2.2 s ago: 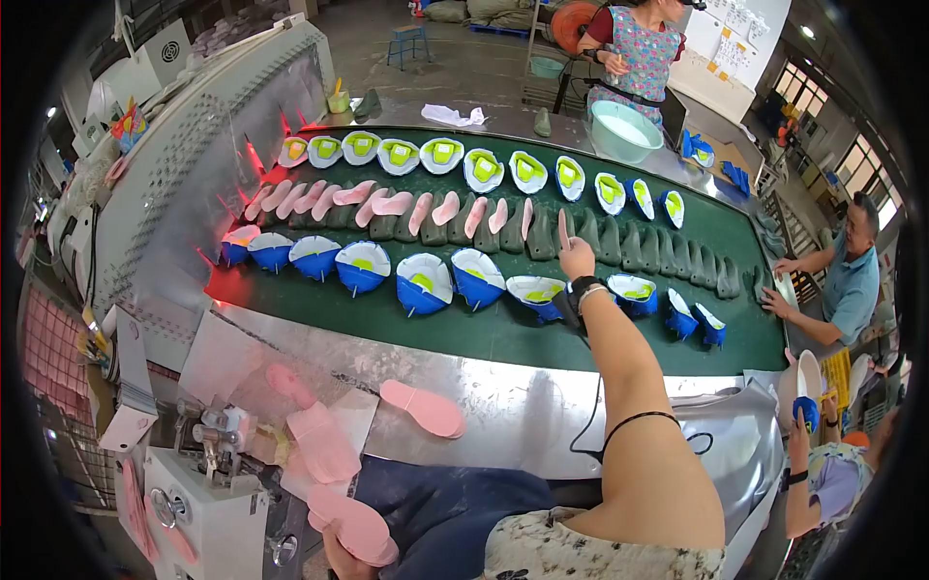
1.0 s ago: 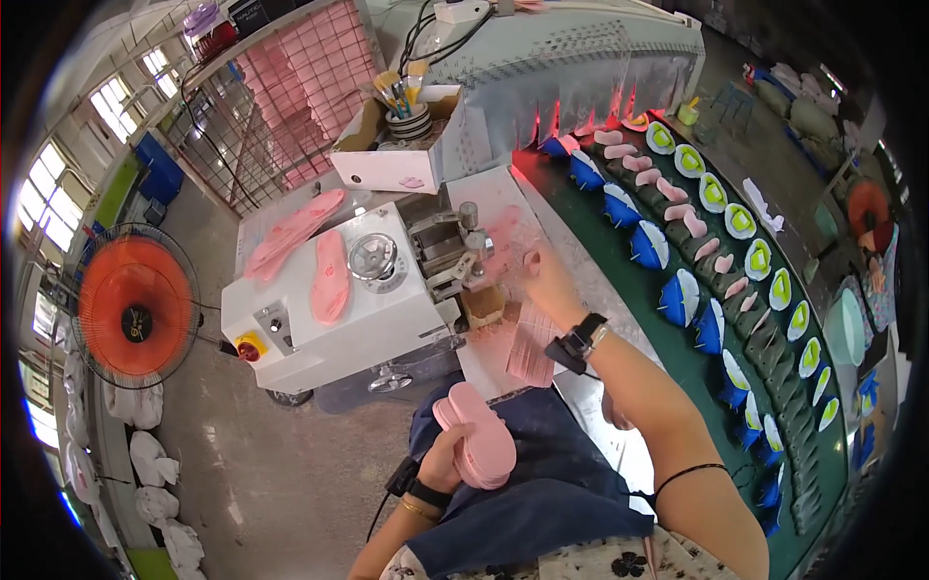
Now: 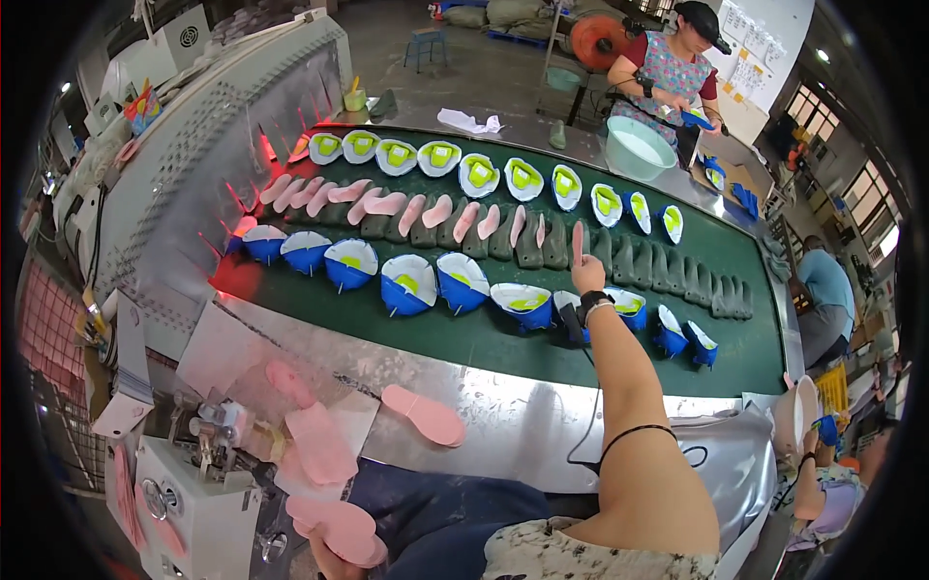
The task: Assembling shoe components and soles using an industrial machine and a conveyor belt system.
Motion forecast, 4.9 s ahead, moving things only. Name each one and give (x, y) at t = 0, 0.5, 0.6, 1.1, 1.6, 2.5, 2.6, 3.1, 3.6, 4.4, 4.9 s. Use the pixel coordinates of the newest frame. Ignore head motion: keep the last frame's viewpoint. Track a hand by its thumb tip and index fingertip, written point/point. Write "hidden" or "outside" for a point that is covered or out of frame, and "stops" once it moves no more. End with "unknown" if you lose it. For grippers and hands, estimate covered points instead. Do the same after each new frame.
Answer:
stack of pink insoles: (338, 528) (358, 530) (357, 540) (353, 560) (355, 550) (373, 531) (387, 527) (375, 557) (370, 563) (385, 519) (393, 543)
pink insole: (578, 242) (560, 235) stops
pink insole: hidden (329, 508) (332, 507) (246, 408) (242, 336) (583, 236) stops
pink insole: hidden hidden hidden hidden hidden hidden (329, 514) (262, 435) (241, 422) (632, 240) (601, 247)
left hand: (313, 526)/(333, 511) (334, 519)/(342, 509) (331, 526)/(337, 513) (342, 563)/(341, 537) (343, 556)/(344, 538) (361, 531)/(366, 519) (360, 513)/(355, 501) (368, 558)/(372, 535) (363, 567)/(357, 550) (368, 523)/(374, 510) (370, 533)/(378, 522)
right hand: (576, 265)/(576, 258) (344, 504)/(344, 491) (336, 498)/(337, 491) (266, 410)/(267, 397) (248, 351)/(254, 355) (375, 413)/(381, 411) (366, 504)/(369, 492) (271, 419)/(273, 399) (244, 400)/(254, 396) (593, 263)/(593, 254) (378, 505)/(377, 499)

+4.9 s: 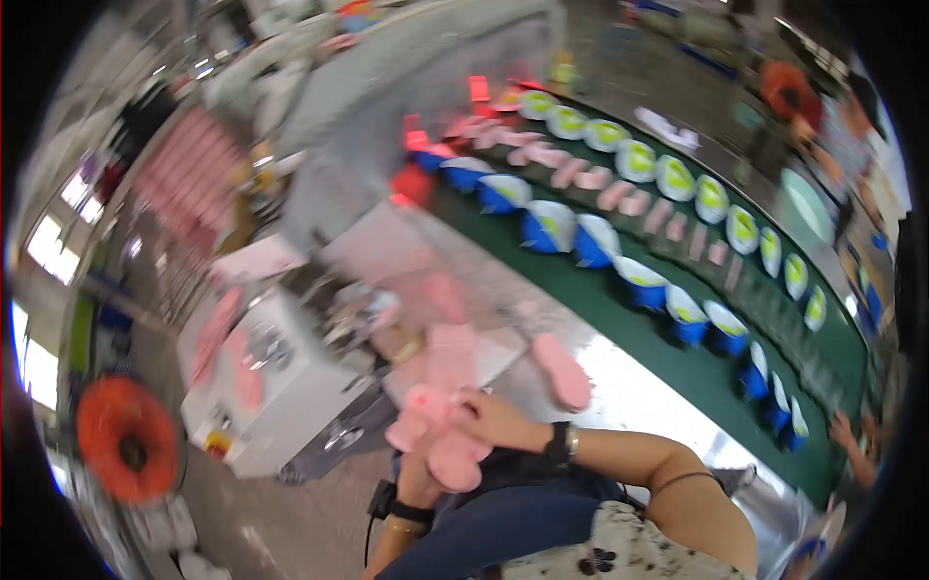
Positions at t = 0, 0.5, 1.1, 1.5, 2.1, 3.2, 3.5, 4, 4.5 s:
stack of pink insoles: (443, 455) (425, 477) (431, 471) (441, 453) (467, 471) (435, 480) (445, 463) (450, 464) (439, 482)
pink insole: (443, 418) (361, 310) (441, 234) (746, 290) (748, 273) stops
pink insole: hidden hidden hidden hidden (433, 426) (407, 244) (697, 254) (748, 285) (748, 285)
left hand: (428, 437)/(440, 431) (420, 477)/(430, 454) (421, 475)/(427, 459) (427, 444)/(448, 441) (449, 441)/(452, 428) (425, 482)/(433, 465) (414, 467)/(437, 462) (435, 452)/(457, 450) (433, 473)/(440, 460)
right hand: (455, 410)/(454, 406) (403, 310)/(408, 302) (451, 251)/(451, 259) (730, 301)/(732, 301) (467, 438)/(466, 425) (412, 268)/(417, 270) (639, 269)/(639, 269) (716, 288)/(720, 279) (457, 387)/(463, 385)

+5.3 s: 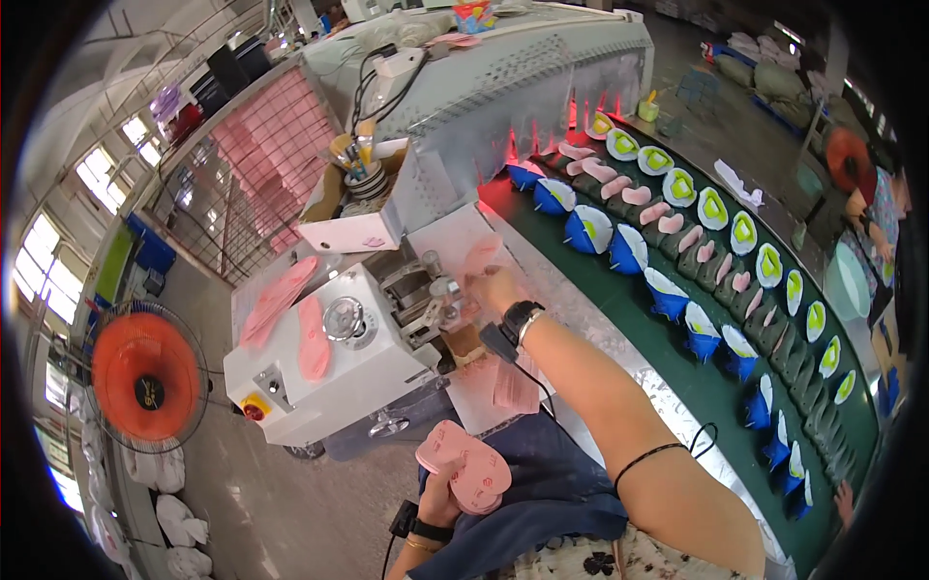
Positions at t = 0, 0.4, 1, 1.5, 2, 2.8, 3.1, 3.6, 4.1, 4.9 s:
stack of pink insoles: (466, 465) (490, 448) (503, 451) (480, 468) (482, 470) (506, 453) (494, 459) (491, 466) (494, 469) (502, 483)
pink insole: (478, 268) (737, 307) (783, 347) (783, 347) (783, 347) (783, 347) (783, 347) (781, 339) (784, 328) (758, 300)
pink insole: hidden hidden hidden (506, 351) (483, 320) (801, 374) (770, 322) stops
left hand: (461, 465)/(468, 447) (474, 443)/(492, 442) (496, 441)/(507, 436) (480, 461)/(491, 449) (477, 471)/(480, 452) (499, 443)/(514, 443) (487, 451)/(501, 450) (483, 458)/(495, 455) (486, 459)/(501, 462) (502, 471)/(509, 462)
right hand: (472, 274)/(474, 274) (713, 316)/(719, 312) (672, 335)/(673, 332) (509, 358)/(509, 344) (503, 294)/(507, 285) (791, 378)/(796, 375) (775, 360)/(788, 358) (763, 349)/(775, 347) (774, 341)/(778, 341) (543, 427)/(542, 424)

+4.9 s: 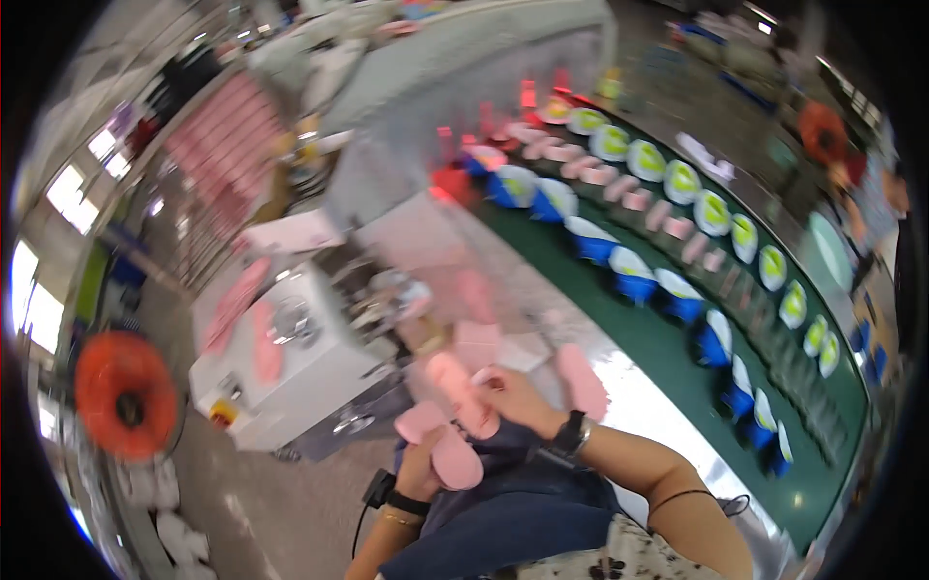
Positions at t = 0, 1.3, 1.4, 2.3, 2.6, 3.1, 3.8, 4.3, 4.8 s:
stack of pink insoles: (441, 447) (443, 446) (448, 445) (444, 441) (442, 472) (431, 471) (457, 455) (481, 466) (433, 476)
pink insole: (462, 393) (712, 287) (747, 315) (739, 291) stops
pink insole: hidden hidden hidden (460, 392) (429, 323) (419, 285) (766, 339) hidden hidden
pink insole: hidden hidden hidden hidden hidden hidden hidden (457, 421) (426, 312)
left hand: (439, 434)/(448, 425) (433, 437)/(454, 436) (432, 433)/(452, 434) (433, 424)/(450, 421) (424, 456)/(447, 449) (416, 458)/(435, 454) (447, 452)/(461, 443) (469, 442)/(471, 431) (421, 462)/(437, 457)
right hand: (473, 387)/(474, 386) (708, 298)/(714, 297) (733, 318)/(738, 315) (477, 398)/(476, 392) (433, 318)/(436, 302) (427, 291)/(433, 290) (758, 349)/(758, 350) (511, 419)/(518, 420) (422, 309)/(431, 310)

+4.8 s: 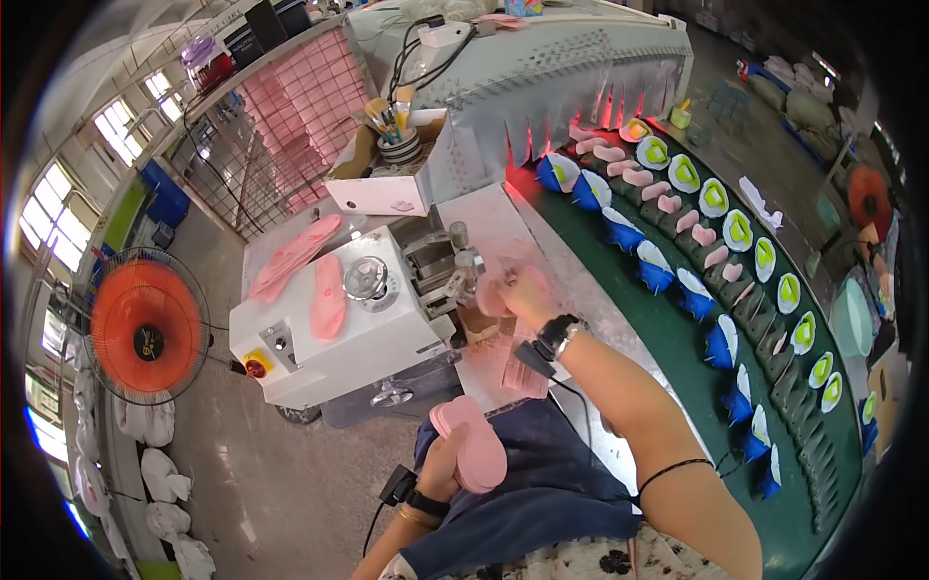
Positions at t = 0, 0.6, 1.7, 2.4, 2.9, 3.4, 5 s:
stack of pink insoles: (470, 442) (487, 448) (484, 437) (478, 441) (479, 439) (502, 424) (453, 448)
pink insole: (495, 287) (543, 236) hidden hidden hidden (788, 355) (788, 355)
pink insole: hidden hidden (487, 397) (499, 270) (562, 227) (795, 402) hidden
left hand: (463, 426)/(478, 425) (480, 433)/(492, 431) (486, 401)/(496, 398) (471, 423)/(491, 421) (467, 425)/(480, 421) (495, 413)/(511, 418) (436, 428)/(460, 428)
right hand: (495, 282)/(502, 285) (537, 247)/(538, 255) (521, 408)/(519, 410) (515, 286)/(524, 271) (566, 247)/(563, 253) (784, 411)/(785, 410) (501, 259)/(499, 262)

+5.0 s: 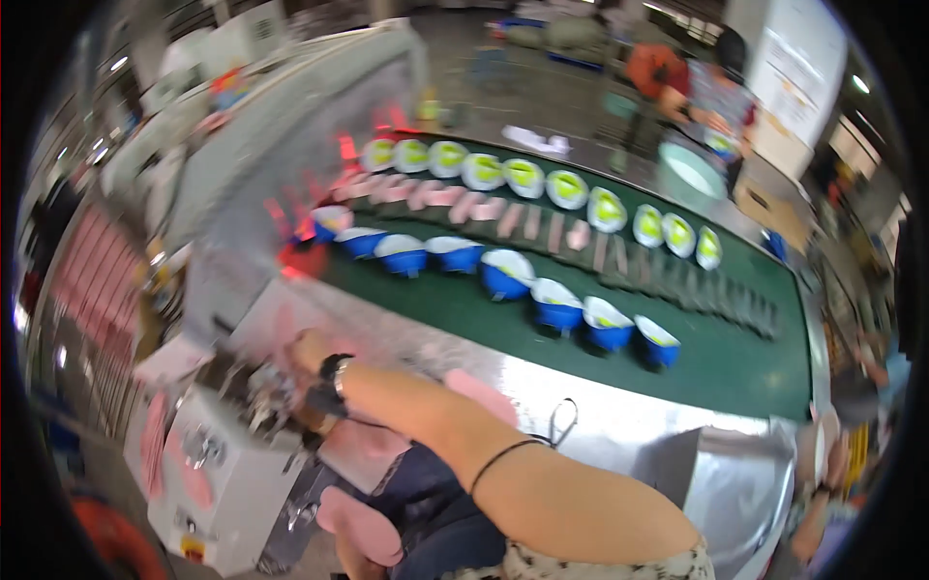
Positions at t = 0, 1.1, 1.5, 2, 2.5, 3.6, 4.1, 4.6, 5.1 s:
stack of pink insoles: (363, 525) (394, 484) (382, 515) (382, 521) (387, 518) (396, 500) (409, 496) (412, 502) (411, 509)
pink insole: (287, 333) (654, 261) (654, 261) (654, 261) (654, 261) (654, 261) (654, 261) (654, 261) hidden
pink insole: hidden hidden (355, 420) (312, 388) (392, 272) (675, 261) (675, 261) (675, 261) hidden
dark green shoe last: hidden (638, 270) (638, 270) (638, 270) (638, 270) (638, 270) (638, 270) (652, 262) (689, 238)
left hand: (337, 517)/(354, 506) (390, 485)/(386, 469) (354, 504)/(376, 492) (356, 513)/(373, 500) (370, 513)/(383, 501) (380, 496)/(391, 496) (396, 492)/(405, 494) (401, 495)/(412, 496) (420, 523)/(401, 503)
right hand: (299, 344)/(300, 348) (468, 346)/(465, 349) (368, 411)/(369, 408) (330, 367)/(326, 359) (391, 294)/(392, 294) (640, 275)/(646, 255) (635, 295)/(634, 260) (649, 281)/(656, 254) (673, 276)/(702, 251)

